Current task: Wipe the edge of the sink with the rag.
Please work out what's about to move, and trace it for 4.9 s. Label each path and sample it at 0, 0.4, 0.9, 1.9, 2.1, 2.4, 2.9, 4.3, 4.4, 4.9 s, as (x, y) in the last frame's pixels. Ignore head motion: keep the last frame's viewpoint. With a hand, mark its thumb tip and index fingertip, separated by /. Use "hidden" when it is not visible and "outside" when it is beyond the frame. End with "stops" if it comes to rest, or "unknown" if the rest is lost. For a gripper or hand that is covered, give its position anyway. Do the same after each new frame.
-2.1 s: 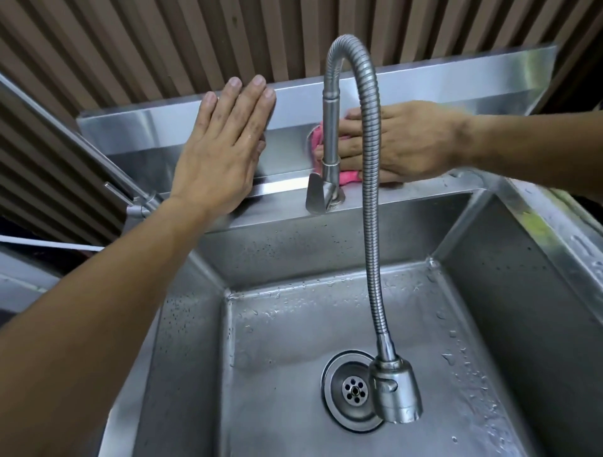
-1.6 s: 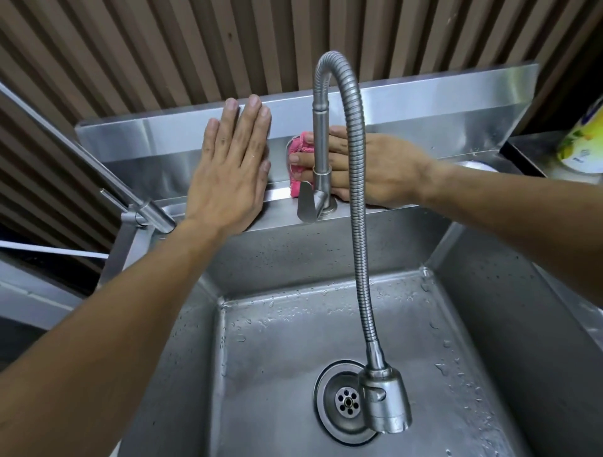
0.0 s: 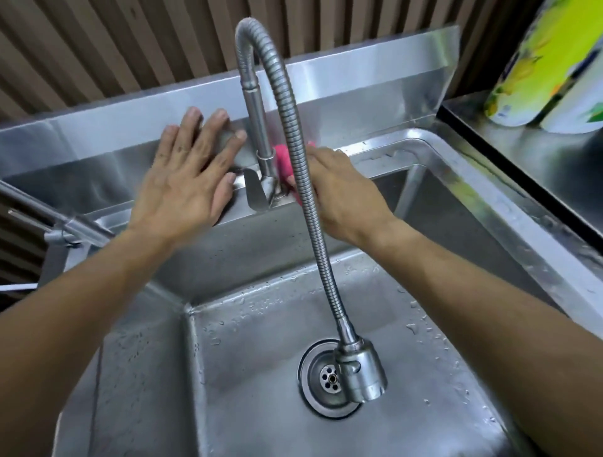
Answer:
pink rag: (285, 165) (305, 160) (324, 145) (435, 66) (456, 58) (323, 146) (391, 127) (421, 128) (434, 145) (426, 135)
left hand: (231, 171)/(234, 125) (233, 168)/(235, 116) (280, 110)/(310, 66) (288, 106)/(323, 63) (287, 107)/(323, 64) (286, 107)/(320, 66) (336, 98)/(382, 64) (418, 127)/(442, 78) (420, 127)/(441, 80) (415, 134)/(428, 80)
right hand: (296, 174)/(290, 154) (287, 166)/(288, 168) (316, 155)/(317, 149) (419, 76)/(446, 82) (458, 60)/(466, 69) (299, 167)/(316, 144) (393, 142)/(401, 116) (430, 134)/(447, 128) (440, 156)/(455, 141) (441, 137)/(446, 138)

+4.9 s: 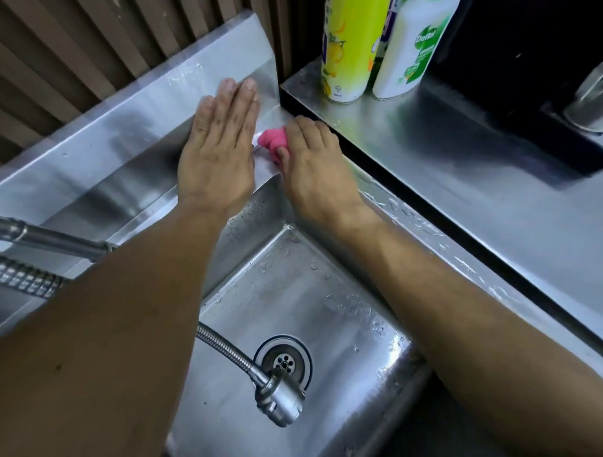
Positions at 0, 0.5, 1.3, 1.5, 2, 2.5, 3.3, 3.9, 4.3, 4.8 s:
pink rag: (274, 140) (320, 168) (313, 157) (316, 157) (339, 162) (343, 178) (418, 238) (378, 231) (388, 234) (452, 278)
left hand: (262, 144)/(248, 88) (288, 149)/(296, 114) (290, 151)/(304, 118) (291, 150)/(305, 117) (291, 149)/(305, 116) (322, 168)/(334, 140) (326, 184)/(346, 151) (337, 191)/(356, 157) (355, 214)/(373, 176) (358, 214)/(372, 174)
right hand: (285, 145)/(295, 132) (330, 176)/(342, 155) (318, 172)/(319, 141) (312, 186)/(317, 146) (332, 192)/(345, 147) (343, 195)/(362, 164) (382, 258)/(415, 218) (380, 251)/(388, 218) (397, 250)/(408, 219) (463, 294)/(479, 266)

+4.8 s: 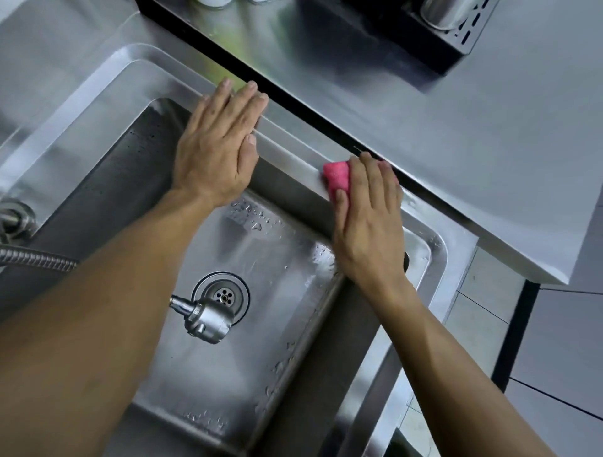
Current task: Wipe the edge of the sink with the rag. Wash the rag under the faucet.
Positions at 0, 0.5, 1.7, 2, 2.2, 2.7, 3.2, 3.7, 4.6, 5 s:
pink rag: (339, 177) (360, 183) (422, 247) (403, 247) (432, 238) (431, 242) (378, 346) (397, 281) (269, 275) (218, 256)
left hand: (250, 131)/(256, 87) (295, 150)/(303, 108) (350, 195)/(346, 147) (369, 208)/(382, 168) (368, 208)/(382, 167) (370, 209)/(382, 167) (369, 211)/(382, 169) (368, 212)/(375, 170) (72, 329)/(93, 321) outside/(23, 284)
right hand: (347, 188)/(360, 163) (364, 191)/(381, 162) (425, 258)/(421, 218) (408, 264)/(403, 224) (443, 243)/(438, 210) (437, 249)/(431, 216) (386, 371)/(363, 341) (401, 298)/(388, 263) (228, 281)/(246, 285) (189, 222)/(187, 253)

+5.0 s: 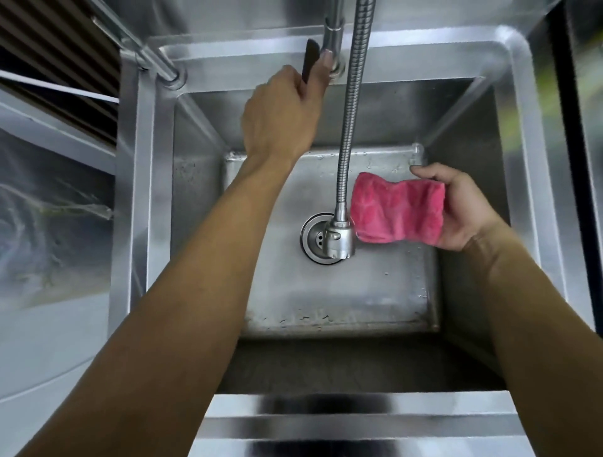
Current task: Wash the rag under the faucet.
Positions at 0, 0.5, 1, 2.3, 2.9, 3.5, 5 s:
pink rag: (397, 210) (368, 161) (380, 213) (336, 278) (326, 297) (329, 311) (352, 321)
steel faucet lever handle: (310, 58) (294, 67) stops
left hand: (326, 54)/(306, 102) (298, 78)/(318, 108) (304, 205)/(309, 206) (328, 273)/(334, 258) (319, 279)/(315, 265) (318, 261)/(324, 284) (341, 285)/(346, 294)
right hand: (411, 170)/(384, 186) (406, 118)/(348, 145) (390, 191)/(381, 192) (355, 266)/(342, 263) (340, 287)/(346, 268) (339, 260)/(330, 270) (351, 277)/(349, 289)

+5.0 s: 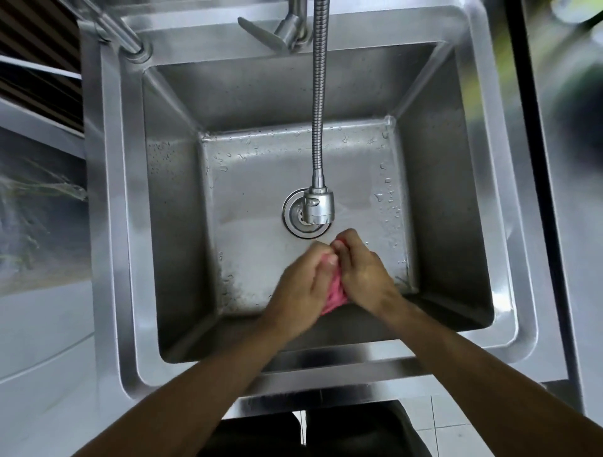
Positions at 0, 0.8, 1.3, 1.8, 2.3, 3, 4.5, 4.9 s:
pink rag: (334, 283) (340, 208) (318, 200) (317, 222) (311, 222) (326, 259) (323, 245) (321, 242)
steel faucet lever handle: (262, 35) (259, 32) (279, 27) (282, 48) stops
left hand: (323, 250)/(328, 259) (283, 29)/(282, 48) (290, 47)/(272, 30) (297, 226)/(286, 174) (279, 227)/(288, 225) (301, 272)/(310, 256) (298, 242)/(306, 217) (304, 260)/(296, 261)
right hand: (331, 243)/(331, 254) (341, 162)/(332, 159) (339, 144)/(329, 147) (346, 192)/(335, 174) (350, 230)/(333, 226) (382, 253)/(350, 211) (324, 292)/(336, 278) (326, 244)/(328, 239)

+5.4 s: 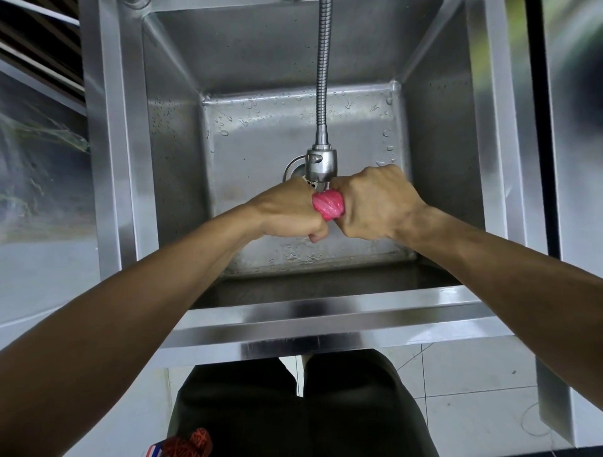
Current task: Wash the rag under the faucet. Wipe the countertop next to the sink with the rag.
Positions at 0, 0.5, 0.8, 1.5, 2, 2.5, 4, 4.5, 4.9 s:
pink rag: (328, 204) (331, 208) (331, 206) (333, 194) (325, 195) (334, 194) (331, 174) (366, 185) (478, 246)
left hand: (314, 239)/(306, 217) (314, 245)/(310, 232) (313, 246)/(308, 232) (307, 180)/(311, 169) (305, 207)/(302, 207) (324, 214)/(314, 212) (297, 189)/(323, 169) (346, 204)/(370, 150) (459, 239)/(501, 210)
right hand: (334, 202)/(334, 194) (334, 207)/(335, 201) (337, 206)/(337, 198) (336, 239)/(332, 240) (335, 207)/(341, 205) (342, 207)/(351, 210) (370, 173)/(391, 155) (363, 250)/(383, 177) (484, 277)/(511, 251)

